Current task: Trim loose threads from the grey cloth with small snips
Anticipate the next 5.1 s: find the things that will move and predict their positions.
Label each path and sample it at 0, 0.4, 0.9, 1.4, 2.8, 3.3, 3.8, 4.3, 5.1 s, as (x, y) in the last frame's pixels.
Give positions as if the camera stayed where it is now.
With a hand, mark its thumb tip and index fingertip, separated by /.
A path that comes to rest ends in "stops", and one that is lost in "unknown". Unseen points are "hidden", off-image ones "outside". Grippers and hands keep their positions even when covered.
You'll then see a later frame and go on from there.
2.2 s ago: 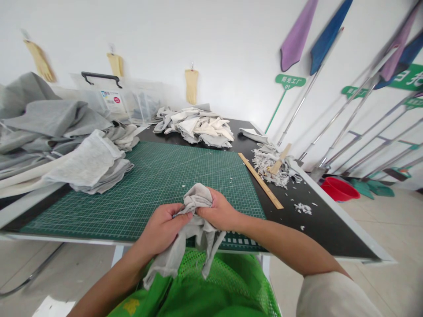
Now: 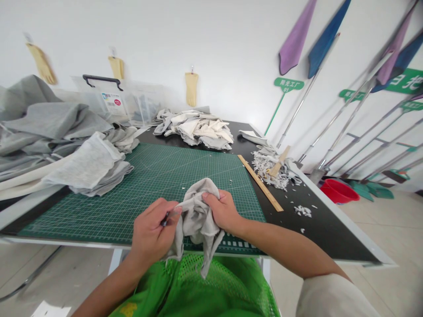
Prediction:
crumpled grey cloth: (198, 220) (200, 218) (200, 225) (195, 231) (193, 240) (192, 242) (193, 245) (189, 230) (200, 215)
small blue thread snips: (166, 218) (174, 223) (176, 221) (171, 219) (171, 216) (171, 217) (165, 209) (158, 200) (156, 199)
left hand: (176, 212)/(181, 209) (176, 218)/(185, 206) (184, 219)/(189, 214) (186, 215)/(188, 221) (187, 212)/(186, 220) (187, 213)/(185, 221) (192, 217)/(188, 224) (175, 200)/(174, 211) (163, 197)/(160, 209)
right hand: (204, 194)/(208, 206) (205, 201)/(213, 211) (198, 206)/(205, 215) (191, 220)/(188, 208) (192, 214)/(197, 216) (196, 223)/(201, 222) (200, 226)/(203, 224) (196, 208)/(196, 206) (201, 189)/(204, 193)

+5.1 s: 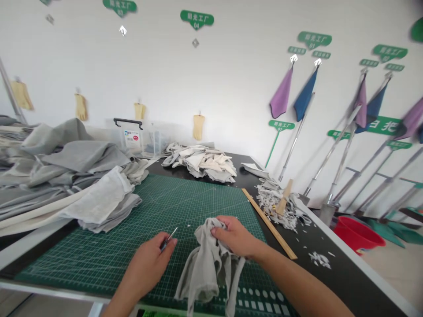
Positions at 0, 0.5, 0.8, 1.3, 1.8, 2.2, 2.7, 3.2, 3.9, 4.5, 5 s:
crumpled grey cloth: (208, 260) (222, 209) (217, 193) (196, 203) (156, 175) stops
small blue thread snips: (168, 240) (165, 249) (163, 250) (159, 250) (169, 248) (173, 242) (172, 242) (170, 241) (166, 232) (166, 226) (168, 219)
folded grey cloth: (220, 176) (220, 176) (220, 176) (220, 176) (220, 176) (220, 176) (218, 172) (216, 168) (221, 160) (228, 192) (214, 190)
left hand: (175, 238)/(170, 251) (171, 247)/(167, 255) (171, 251)/(166, 254) (169, 252)/(164, 255) (173, 249)/(170, 254) (174, 248)/(173, 251) unknown
right hand: (212, 230)/(215, 234) (224, 193)/(223, 198) (219, 181)/(220, 187) (187, 187)/(190, 189) (182, 180)/(182, 181) (211, 176)/(214, 175) unknown

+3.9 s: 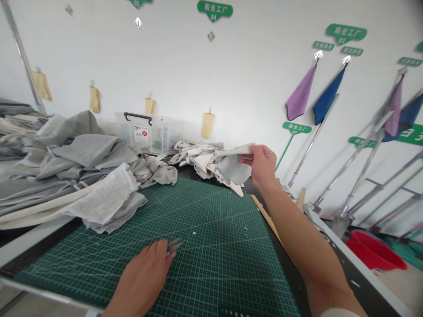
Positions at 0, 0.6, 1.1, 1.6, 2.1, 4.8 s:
small blue thread snips: (172, 248) (171, 239) (175, 233) (175, 233) (175, 233) hidden
folded grey cloth: (235, 166) (241, 202) (224, 199) (166, 223) (202, 214) (301, 243)
left hand: (170, 251)/(166, 257) (169, 240)/(167, 238) (177, 236)/(176, 214) (176, 233)/(167, 209) (175, 261)/(179, 237) unknown
right hand: (251, 146)/(250, 150) (262, 188)/(263, 195) (252, 192)/(251, 199) (204, 255)/(205, 217) (217, 209)/(217, 204) (285, 219)/(289, 223)

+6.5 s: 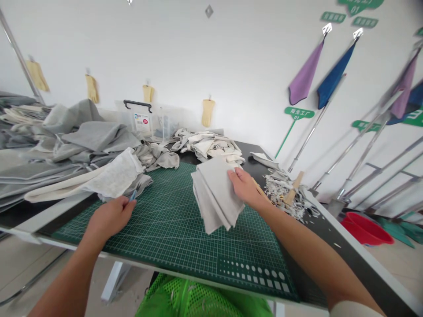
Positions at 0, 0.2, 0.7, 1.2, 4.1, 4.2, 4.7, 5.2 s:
small blue thread snips: (134, 194) (139, 202) (147, 202) (152, 198) hidden hidden hidden hidden
folded grey cloth: (217, 194) (220, 210) (228, 212) (228, 212) (220, 205) (220, 205) (219, 204) (221, 200)
left hand: (136, 201)/(128, 212) (142, 205)/(132, 214) (150, 206)/(141, 210) (153, 203)/(144, 203) (199, 186)/(196, 185) (198, 187)/(195, 188) (199, 186)/(193, 191) (202, 182)/(198, 187)
right hand: (231, 170)/(234, 180) (223, 185)/(226, 194) (235, 201)/(236, 203) (220, 205)/(228, 207) (242, 195)/(250, 200) (241, 197)/(249, 201) (241, 193)/(242, 197) (245, 190)/(242, 191)

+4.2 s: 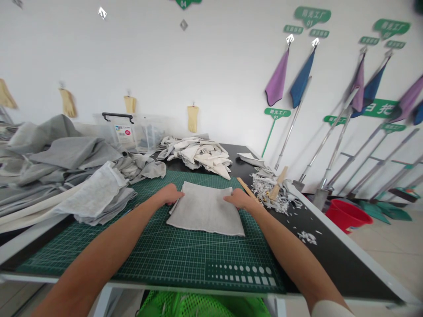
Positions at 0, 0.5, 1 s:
right hand: (225, 199)/(232, 201) (224, 194)/(225, 198) (225, 191)/(222, 192)

